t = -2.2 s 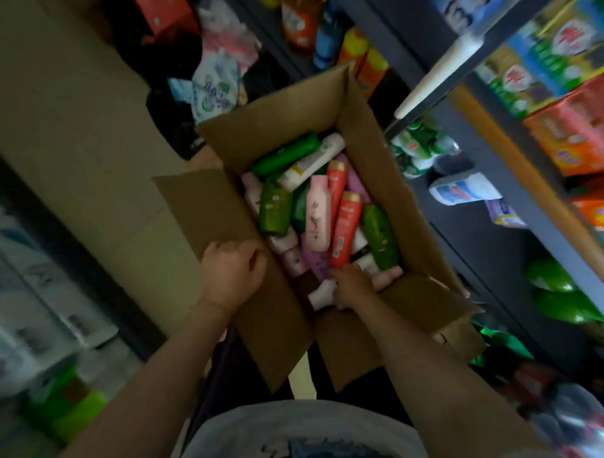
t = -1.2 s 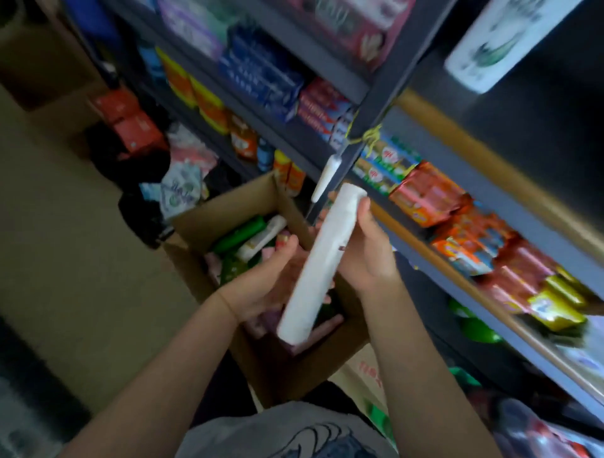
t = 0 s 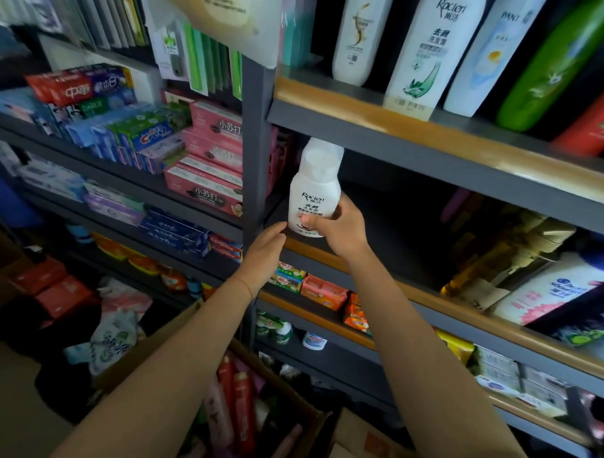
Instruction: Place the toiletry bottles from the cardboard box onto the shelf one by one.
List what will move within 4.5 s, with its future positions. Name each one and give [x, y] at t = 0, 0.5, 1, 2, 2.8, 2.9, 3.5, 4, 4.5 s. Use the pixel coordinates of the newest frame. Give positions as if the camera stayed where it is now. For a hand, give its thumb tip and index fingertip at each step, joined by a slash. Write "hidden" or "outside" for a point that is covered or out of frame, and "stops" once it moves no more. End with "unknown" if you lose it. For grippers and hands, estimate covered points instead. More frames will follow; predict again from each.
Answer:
red bottle with gold cap: [243, 412] [243, 412] [243, 412] [230, 407] [251, 260] [307, 216] outside outside outside
open cardboard box: [226, 397] [226, 397] [226, 397] [204, 400] [220, 409] stops
left hand: [280, 232]/[286, 219] [283, 239]/[289, 224] [231, 291]/[241, 284] [181, 423]/[182, 436] [243, 234]/[264, 239] [299, 194]/[318, 195] [499, 147]/[504, 136] [480, 147]/[514, 127] [477, 149]/[515, 126]
right hand: [301, 221]/[317, 199] [296, 197]/[316, 189] [298, 242]/[302, 246] [211, 428]/[227, 422] [226, 293]/[255, 274] [274, 252]/[301, 238] outside outside outside

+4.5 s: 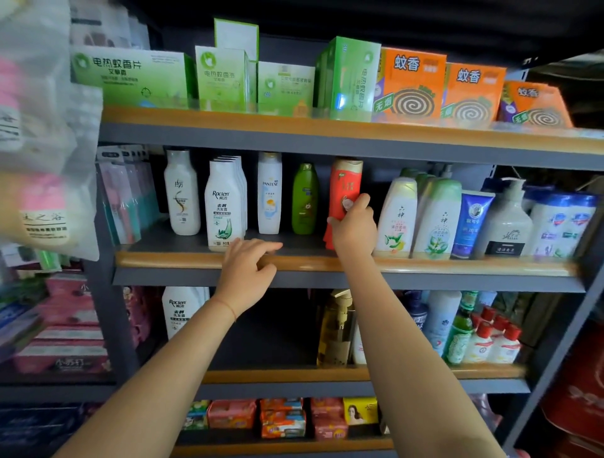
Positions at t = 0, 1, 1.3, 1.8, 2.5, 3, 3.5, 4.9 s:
red bottle with gold cap: [343, 201] hidden hidden hidden hidden [336, 191] [336, 191] hidden
red bottle with gold cap: outside outside outside outside [119, 406] [317, 224] [349, 206] hidden
left hand: [267, 261]/[282, 243] outside outside outside [123, 381]/[125, 376] [279, 234]/[282, 227] [281, 264]/[289, 244] outside
right hand: [333, 218]/[357, 205] outside outside outside [120, 454]/[140, 399] [298, 262]/[324, 240] [331, 231]/[358, 223] outside

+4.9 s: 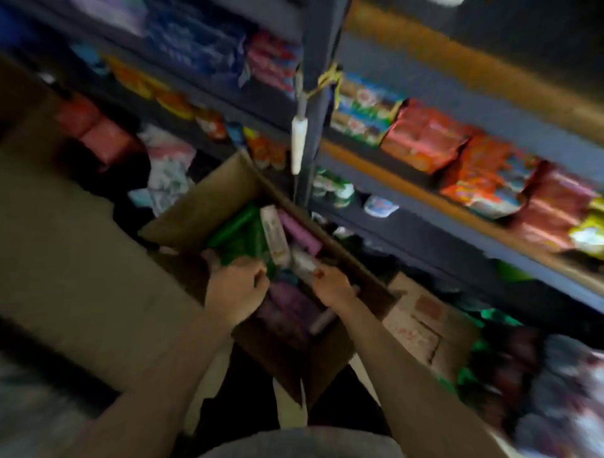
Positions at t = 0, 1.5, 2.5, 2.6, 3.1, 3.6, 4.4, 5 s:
pale pink bottle: [323, 321] [337, 158] hidden hidden hidden hidden hidden hidden
left hand: [264, 271]/[264, 276] [292, 125]/[319, 132] unknown
right hand: [312, 278]/[312, 280] [340, 211]/[328, 192] unknown

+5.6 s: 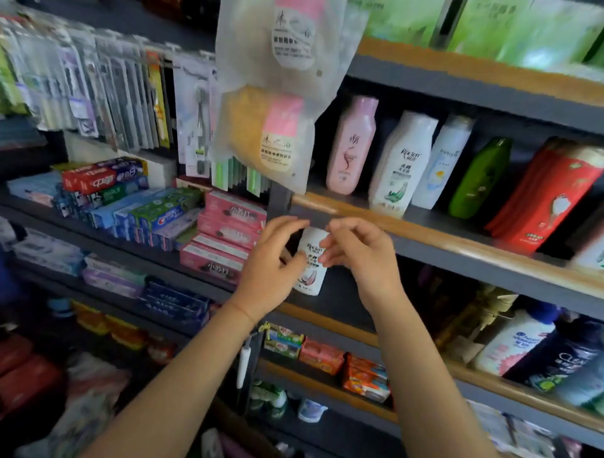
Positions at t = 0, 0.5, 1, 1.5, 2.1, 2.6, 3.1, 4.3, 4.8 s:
bright pink Rejoice bottle: hidden outside outside outside [226, 373] [354, 326] [399, 297] [353, 256] [354, 258]
left hand: [300, 251]/[310, 223] outside outside outside [220, 342]/[250, 348] [357, 305]/[352, 300] [392, 308]/[383, 284] [323, 306]/[325, 311] [314, 311]/[321, 297]
right hand: [332, 227]/[328, 232] outside outside outside [253, 375]/[252, 366] [332, 353]/[342, 331] [365, 318]/[381, 294] [341, 272]/[351, 269] [342, 291]/[344, 293]

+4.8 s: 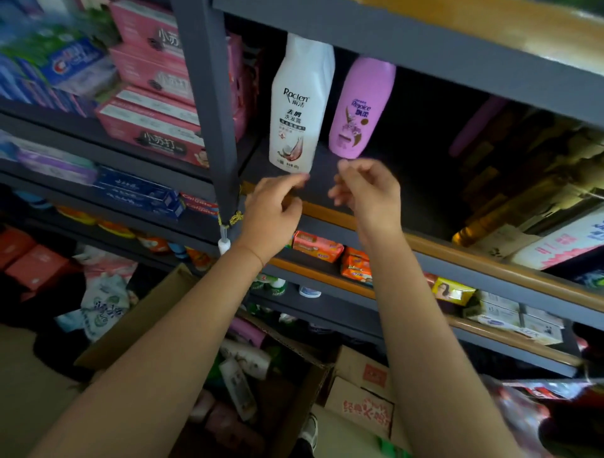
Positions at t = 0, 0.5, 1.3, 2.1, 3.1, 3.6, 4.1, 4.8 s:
green Rejoice bottle: [177, 375] [177, 375] [173, 373] [277, 261] [359, 129] [360, 125] [362, 121] hidden
open cardboard box: [226, 373] [226, 373] [213, 370] [232, 365] [232, 365] [232, 365] [232, 365] [214, 375]
left hand: [298, 196]/[309, 177] [157, 437]/[147, 430] [160, 419]/[154, 406] [291, 273]/[284, 237] [311, 216]/[318, 183] [311, 215]/[318, 182] [315, 218]/[320, 184] [164, 425]/[146, 404]
right hand: [340, 167]/[343, 170] [212, 403]/[212, 404] [164, 375]/[175, 379] [255, 306]/[261, 274] [347, 162]/[374, 140] [347, 159]/[372, 142] [344, 157]/[377, 142] [206, 401]/[208, 403]

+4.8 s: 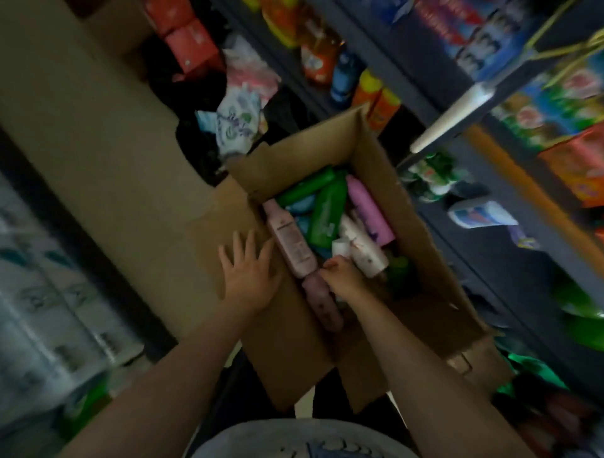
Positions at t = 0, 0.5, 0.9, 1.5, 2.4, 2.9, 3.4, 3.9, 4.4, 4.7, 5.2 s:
pale pink bottle: [290, 238] [290, 238] [297, 239] [536, 18] hidden hidden hidden hidden hidden hidden hidden
open cardboard box: [335, 250] [341, 249] [340, 257] [384, 262] stops
left hand: [280, 269]/[269, 240] [285, 267]/[274, 242] [280, 234]/[271, 231] unknown
right hand: [321, 270]/[321, 272] [288, 251]/[298, 257] [289, 250]/[308, 241] unknown

